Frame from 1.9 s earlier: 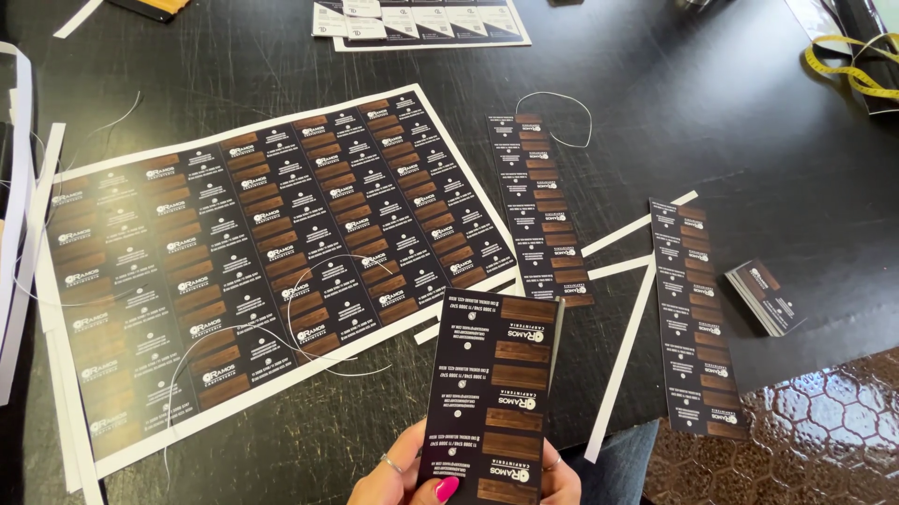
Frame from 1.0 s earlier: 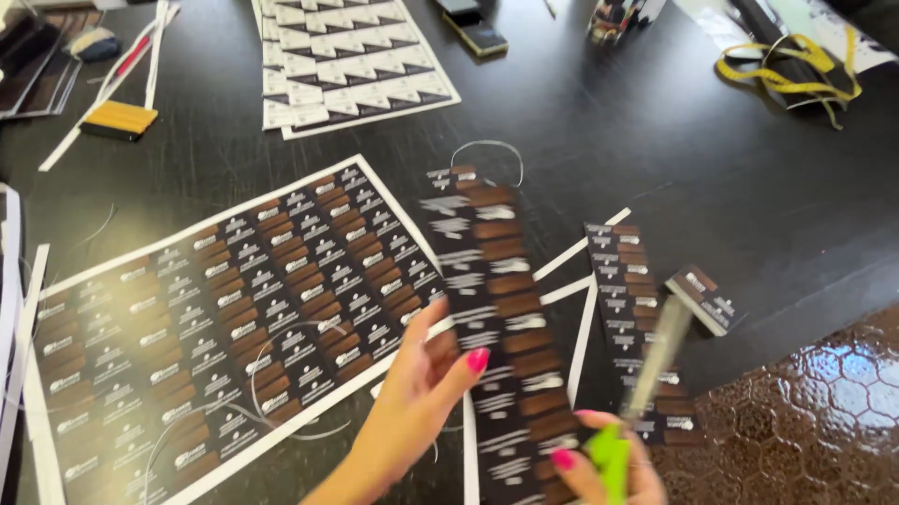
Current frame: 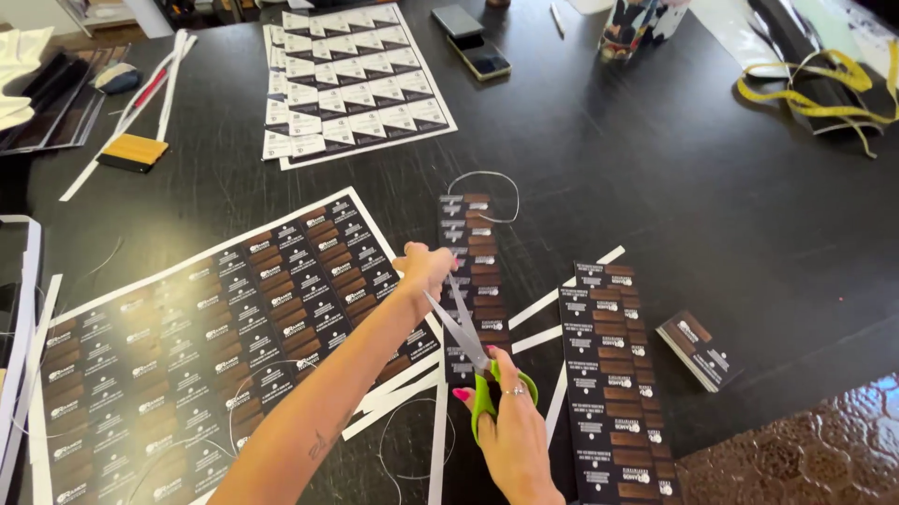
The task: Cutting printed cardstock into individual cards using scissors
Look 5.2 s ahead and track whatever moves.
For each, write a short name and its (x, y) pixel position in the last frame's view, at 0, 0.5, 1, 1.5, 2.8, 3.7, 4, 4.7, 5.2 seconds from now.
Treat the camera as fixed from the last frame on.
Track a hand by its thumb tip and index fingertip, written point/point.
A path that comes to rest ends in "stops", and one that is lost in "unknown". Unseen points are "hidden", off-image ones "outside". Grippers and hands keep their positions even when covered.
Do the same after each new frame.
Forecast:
green-handled scissors: (480, 362) (558, 415) (565, 437) outside outside outside outside outside outside
dark printed card strip: (473, 288) (343, 237) (352, 331) (673, 352) (192, 498) outside outside outside outside
white paper offcut strip: (438, 435) (438, 435) (438, 435) (455, 422) (390, 321) stops
thin curled paper sliver: (400, 414) (400, 414) (400, 414) (435, 432) hidden (253, 439) stops
left hand: (452, 260)/(424, 250) (367, 294)/(365, 287) (379, 427)/(388, 415) outside/(497, 458) (310, 487)/(323, 477) outside outside outside outside
right hand: (494, 418)/(494, 349) (512, 424)/(544, 397) (493, 452)/(542, 413) outside outside outside outside outside outside

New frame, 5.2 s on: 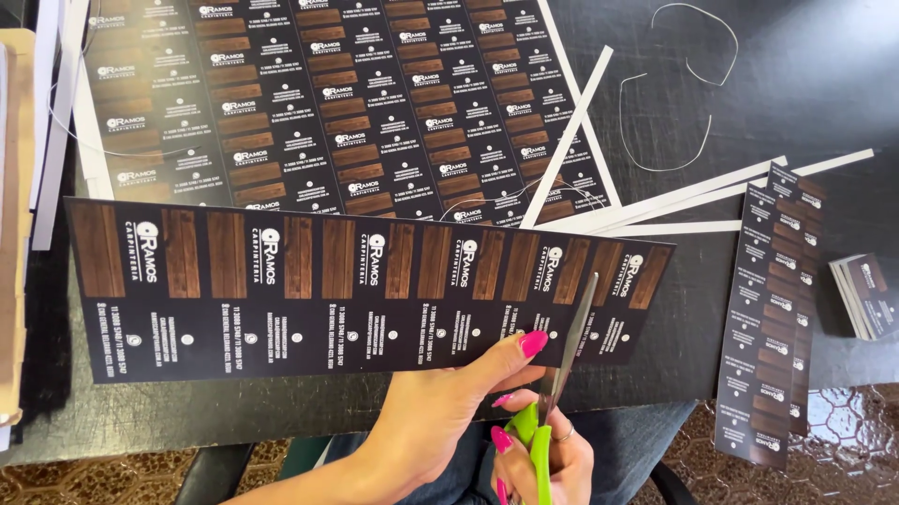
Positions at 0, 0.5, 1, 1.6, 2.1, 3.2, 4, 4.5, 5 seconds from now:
green-handled scissors: (546, 408) (546, 408) (542, 389) (556, 379) (553, 379) (539, 373) (626, 307) (571, 349) (520, 389)
dark printed card strip: (371, 293) (376, 296) (368, 284) (383, 285) (385, 284) (382, 276) (392, 283) (402, 251) (414, 270)
left hand: (532, 343)/(525, 324) (536, 342)/(526, 321) (543, 327)/(531, 298) (536, 329)/(521, 301) (535, 328)/(519, 299) (532, 337)/(508, 303) (545, 344)/(514, 298) (485, 298)/(492, 306) (497, 317)/(509, 325)
right hand: (494, 433)/(501, 408) (496, 428)/(500, 409) (494, 414)/(502, 395) (499, 401)/(510, 381) (487, 396)/(501, 371) (498, 392)/(521, 359) (556, 323)/(592, 290) unknown

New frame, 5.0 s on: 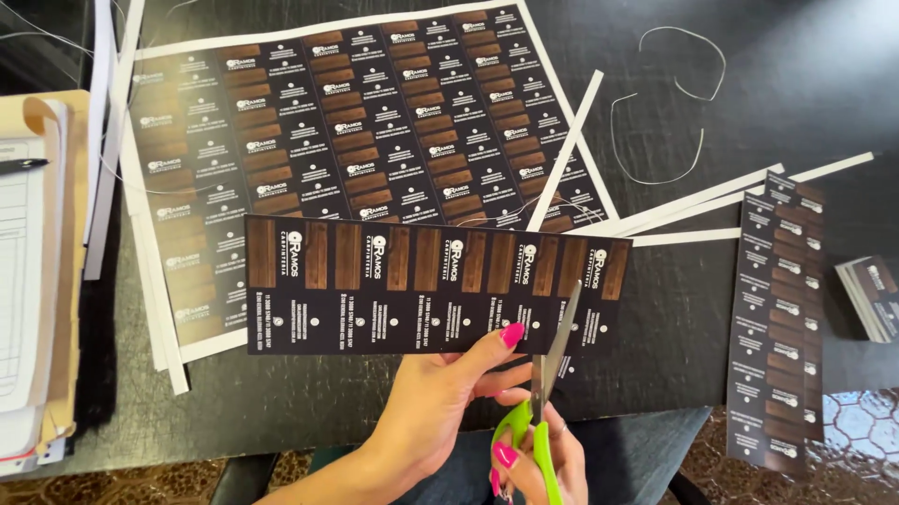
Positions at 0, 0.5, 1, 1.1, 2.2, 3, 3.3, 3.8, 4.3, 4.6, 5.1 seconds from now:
green-handled scissors: (541, 400) (537, 399) (543, 404) (543, 404) (544, 404) (561, 397) (560, 400) (555, 400) (576, 396) (678, 319) (546, 415)
dark printed card strip: (437, 289) (435, 294) (439, 293) (439, 290) (441, 293) (457, 302) (457, 306) (453, 309) (419, 296) (478, 304) (471, 285)
left hand: (515, 330)/(527, 338) (517, 334)/(520, 348) (524, 339)/(532, 346) (526, 338)/(529, 350) (525, 340)/(527, 348) (532, 356)/(534, 375) (535, 357)/(536, 380) (540, 360)/(540, 379) (521, 339)/(521, 346) (555, 369)/(554, 345) (501, 331)/(508, 353)
right hand: (494, 445)/(500, 396) (495, 439)/(496, 395) (497, 438)/(499, 408) (498, 435)/(499, 407) (498, 429)/(499, 417) (508, 424)/(509, 399) (509, 424)/(511, 403) (513, 423)/(512, 406) (529, 415)/(531, 396) (595, 337)/(640, 306) (544, 424)/(503, 415)

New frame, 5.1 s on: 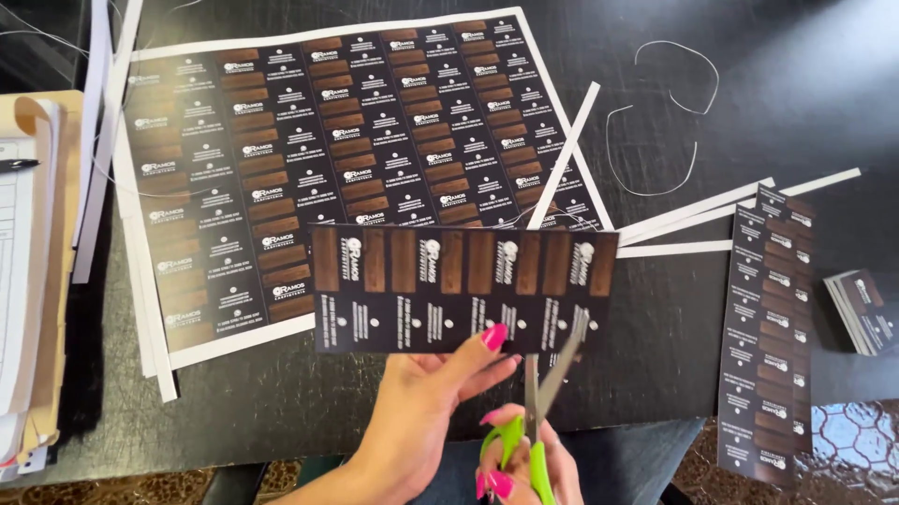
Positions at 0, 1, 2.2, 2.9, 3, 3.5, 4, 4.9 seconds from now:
green-handled scissors: (535, 421) (535, 397) (533, 398) (531, 397) (536, 400) (560, 401) (553, 407) (621, 377)
dark printed card strip: (462, 290) (465, 286) (468, 290) (472, 292) (476, 295) (497, 322) (499, 325) (492, 269)
left hand: (491, 336)/(498, 359) (497, 336)/(507, 331) (503, 344)/(497, 347) (511, 344)/(493, 361) (516, 349)/(505, 369) (539, 378)/(526, 384) (540, 379)/(530, 412) (479, 318)/(477, 342)
right hand: (532, 430)/(493, 421) (496, 429)/(517, 384) (486, 440)/(492, 405) (493, 442)/(487, 410) (492, 436)/(490, 406) (513, 425)/(523, 405) (508, 422)/(507, 412) (611, 386)/(568, 372)

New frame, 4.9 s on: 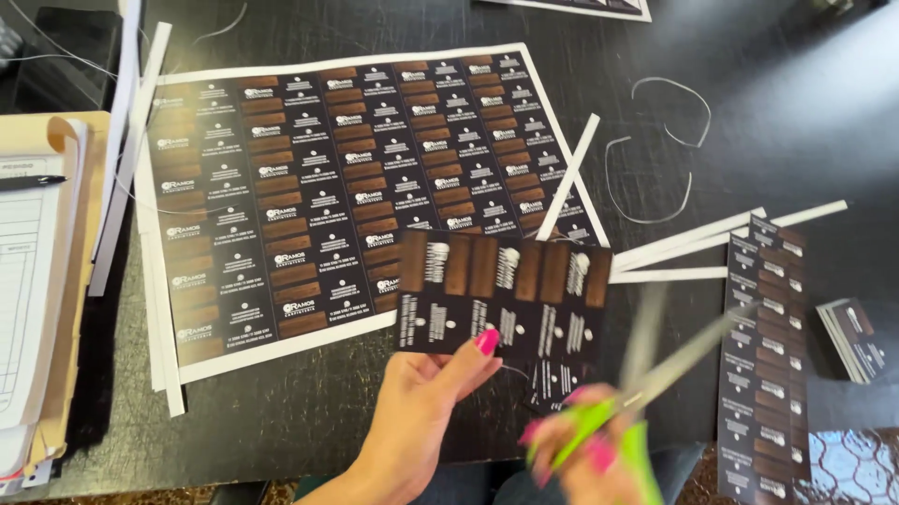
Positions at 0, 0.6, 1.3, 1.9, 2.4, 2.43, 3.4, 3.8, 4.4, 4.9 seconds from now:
green-handled scissors: (625, 404) (534, 419) (537, 420) (537, 420) (545, 418) (549, 415) (551, 422) (590, 421) (543, 449) (526, 424)
dark printed card strip: (503, 296) (512, 308) (516, 313) (514, 314) (524, 325) (529, 328) (532, 344) (486, 320) (515, 305) (532, 317)
left hand: (490, 344)/(487, 367) (499, 359)/(514, 365) (505, 361)/(519, 364) (509, 361)/(513, 380) (517, 368)/(522, 395) (520, 373)/(529, 403) (528, 390)/(537, 422) (513, 365)/(513, 382) (482, 345)/(449, 370) (493, 358)/(459, 377)
right hand: (616, 413)/(573, 398) (492, 467)/(542, 423) (492, 459)/(510, 405) (490, 451)/(496, 427) (494, 451)/(499, 423) (499, 447)/(503, 418) (512, 446)/(512, 423) (531, 431)/(538, 402) (512, 493)/(498, 448) (480, 473)/(488, 417)

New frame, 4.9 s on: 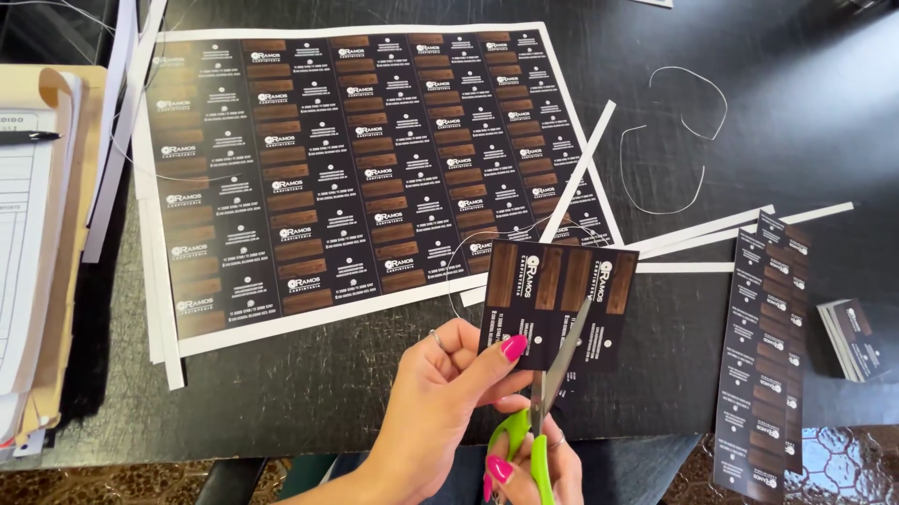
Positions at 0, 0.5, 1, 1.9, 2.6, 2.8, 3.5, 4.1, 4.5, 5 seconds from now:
green-handled scissors: (538, 414) (538, 415) (539, 415) (553, 411) (558, 414) (562, 434) (629, 491) (677, 491) (678, 485) (670, 483)
dark printed card strip: (558, 307) (559, 310) (562, 313) (575, 332) (580, 337) (568, 356) (590, 367) hidden hidden hidden
cut business cards: (565, 386) (565, 386) (565, 386) (565, 386) (565, 386) (565, 386) (565, 386) (694, 467) (683, 450) (702, 469)
left hand: (516, 347)/(479, 366) (518, 347)/(480, 369) (517, 348)/(477, 372) (533, 364)/(491, 381) (544, 370)/(502, 387) (559, 388)/(514, 406) (586, 397)/(563, 391) (614, 419)/(663, 366) (641, 456)/(680, 399) (649, 488)/(673, 441)
right hand: (491, 461)/(499, 406) (492, 459)/(500, 405) (485, 444)/(494, 415) (503, 434)/(505, 411) (509, 435)/(513, 411) (519, 456)/(523, 430) (575, 489)/(586, 475) (618, 480)/(651, 464) (628, 474)/(648, 461) (621, 473)/(645, 462)

